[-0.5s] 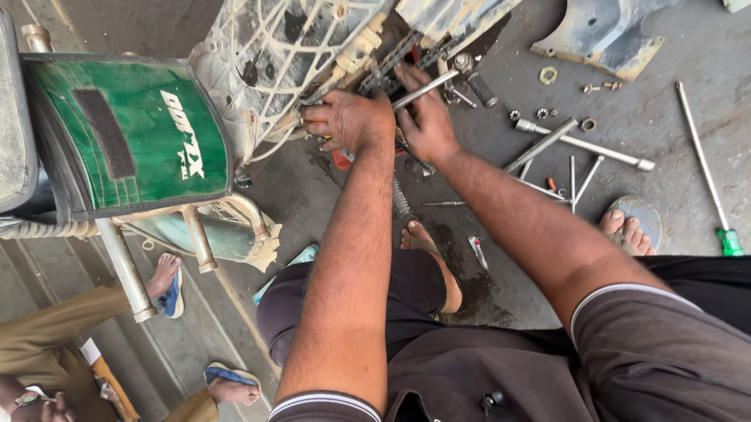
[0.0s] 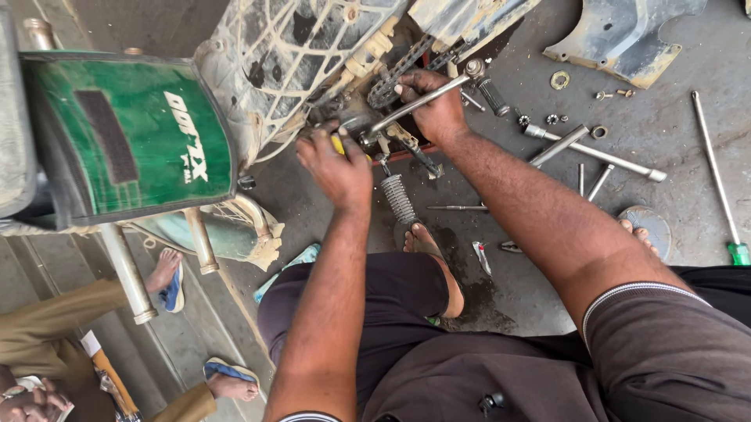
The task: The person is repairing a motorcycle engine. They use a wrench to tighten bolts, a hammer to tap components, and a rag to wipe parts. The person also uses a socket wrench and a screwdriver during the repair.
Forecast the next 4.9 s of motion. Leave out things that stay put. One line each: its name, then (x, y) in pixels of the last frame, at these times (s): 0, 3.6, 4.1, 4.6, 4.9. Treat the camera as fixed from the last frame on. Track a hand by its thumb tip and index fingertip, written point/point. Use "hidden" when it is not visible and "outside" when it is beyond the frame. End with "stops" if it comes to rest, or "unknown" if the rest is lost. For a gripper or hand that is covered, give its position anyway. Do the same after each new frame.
yellow and teal rag: (338, 142) hidden hidden (670, 273) (414, 271)

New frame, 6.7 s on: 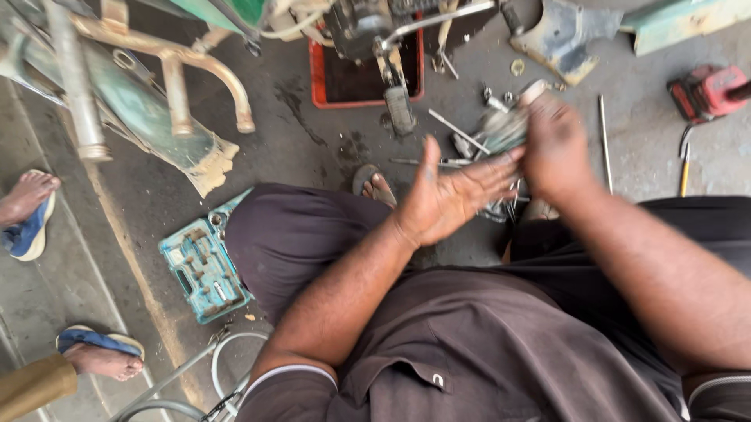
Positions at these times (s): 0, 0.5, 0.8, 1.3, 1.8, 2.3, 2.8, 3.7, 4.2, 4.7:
yellow and teal rag: (508, 124) (475, 152) (476, 134) (475, 123) (468, 146) (539, 126) (513, 150) (576, 153) (626, 134) (540, 134)
left hand: (424, 136)/(516, 151) (432, 142)/(517, 145) (445, 146)/(515, 142) (447, 136)/(496, 132) (455, 148)/(485, 143) (367, 183)/(367, 161) (280, 339)/(274, 327) (276, 330)/(250, 316) outside (495, 197)/(484, 116)
right hand: (533, 96)/(521, 110) (471, 164)/(471, 143) (478, 128)/(489, 138) (492, 116)/(479, 131) (487, 133)/(465, 142) (581, 88)/(540, 97) (540, 122)/(511, 142) (617, 115)/(581, 120) (684, 109)/(681, 114) (562, 157)/(557, 141)

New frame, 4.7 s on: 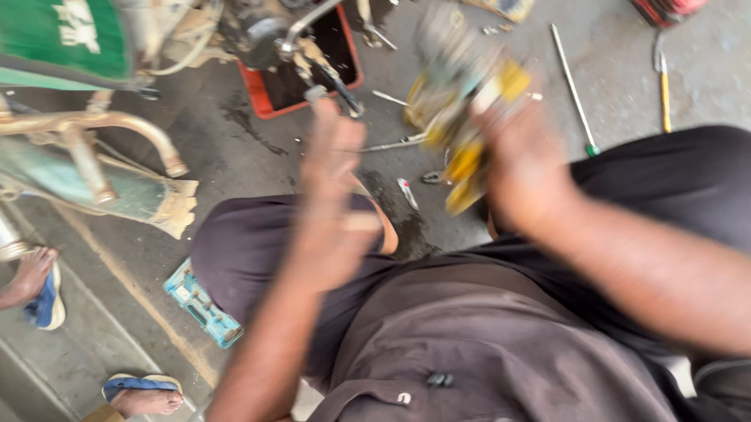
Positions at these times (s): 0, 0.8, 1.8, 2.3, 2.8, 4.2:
yellow and teal rag: (464, 105) outside outside outside outside outside
left hand: (394, 209)/(356, 125) outside outside outside outside outside
right hand: (489, 128)/(487, 107) (329, 44)/(339, 33) (282, 17)/(312, 1) (302, 19)/outside (331, 9)/outside (437, 20)/(456, 4)

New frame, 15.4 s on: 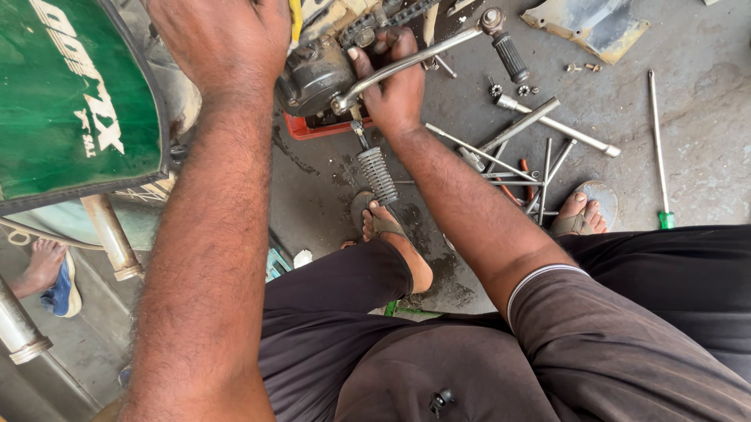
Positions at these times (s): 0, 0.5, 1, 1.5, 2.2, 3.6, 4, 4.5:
yellow and teal rag: hidden hidden (541, 211) (425, 208) (446, 218) (446, 218) (446, 218) hidden
steel-handled hammer: (510, 131) (510, 131) (510, 131) (510, 131) (493, 148) (587, 141) (592, 129) (594, 152)
small dark metal chisel: hidden hidden hidden hidden hidden (497, 128) (514, 108) hidden
right hand: (358, 50)/(380, 45) (380, 58)/(397, 47) (544, 108)/(514, 110) (482, 220)/(456, 193) (511, 153)/(506, 143) (554, 148)/(561, 147) (561, 127)/(567, 135) (559, 153)/(567, 158)

